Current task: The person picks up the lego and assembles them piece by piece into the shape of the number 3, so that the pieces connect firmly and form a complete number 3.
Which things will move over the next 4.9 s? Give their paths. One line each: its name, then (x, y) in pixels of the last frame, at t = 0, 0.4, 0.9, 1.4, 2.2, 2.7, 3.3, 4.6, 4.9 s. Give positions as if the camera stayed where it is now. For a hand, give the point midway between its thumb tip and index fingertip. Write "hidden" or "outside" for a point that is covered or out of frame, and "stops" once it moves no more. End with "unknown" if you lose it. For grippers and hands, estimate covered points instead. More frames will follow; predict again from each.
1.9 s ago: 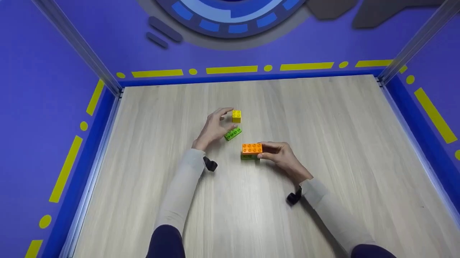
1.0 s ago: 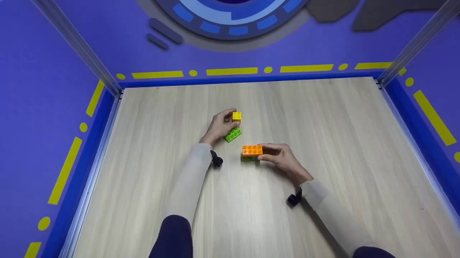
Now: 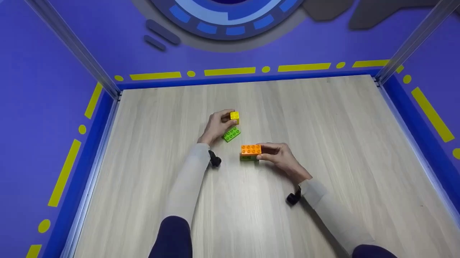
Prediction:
yellow square lego brick: (235, 117) (233, 115) (234, 116) (237, 119) (244, 123) (248, 129) (252, 136) (257, 145) (257, 145)
left hand: (238, 118) (237, 117) (237, 119) (240, 121) (248, 126) (252, 132) (256, 139) (261, 148) (261, 148)

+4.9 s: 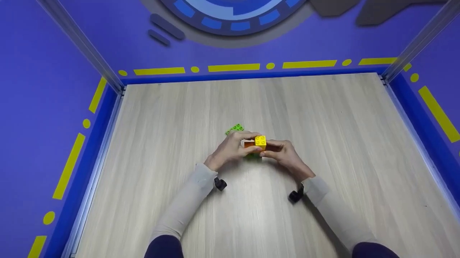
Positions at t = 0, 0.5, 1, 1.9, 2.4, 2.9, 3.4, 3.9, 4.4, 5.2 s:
left hand: (265, 145) (264, 146) (262, 146) (236, 130) (237, 132) (238, 131) (241, 132) (240, 131) (241, 128) (243, 127)

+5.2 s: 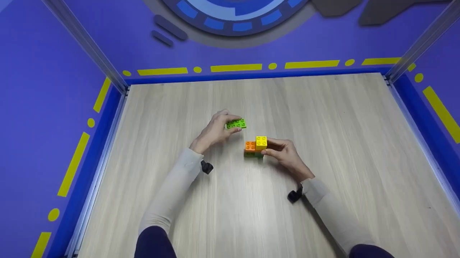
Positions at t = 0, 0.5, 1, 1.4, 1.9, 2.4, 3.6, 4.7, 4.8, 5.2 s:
flat lime green lego plate: (236, 124) (237, 123) (239, 123) (242, 125) (248, 131) (252, 136) (255, 138) stops
left hand: (245, 127) (245, 126) (248, 126) (250, 129) (257, 135) (261, 139) (263, 141) stops

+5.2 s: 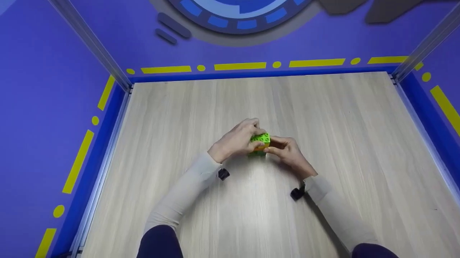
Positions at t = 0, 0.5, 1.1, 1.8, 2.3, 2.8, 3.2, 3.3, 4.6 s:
yellow square lego brick: (266, 145) (265, 145) (265, 145) (263, 145) (263, 145) (263, 145) (263, 140) (263, 138) (261, 119)
flat lime green lego plate: (261, 138) (261, 138) (259, 138) (258, 138) (258, 138) (258, 138) (259, 131) (259, 129) (256, 112)
orange and green lego stack: (259, 150) (259, 150) (259, 151) (258, 151) (257, 150) (257, 151) (257, 148) (256, 147) (259, 132)
left hand: (268, 142) (267, 140) (266, 142) (257, 144) (255, 148) (255, 147) (254, 144) (254, 142) (251, 130)
right hand: (266, 146) (266, 145) (265, 146) (265, 146) (265, 146) (266, 147) (267, 144) (267, 143) (268, 127)

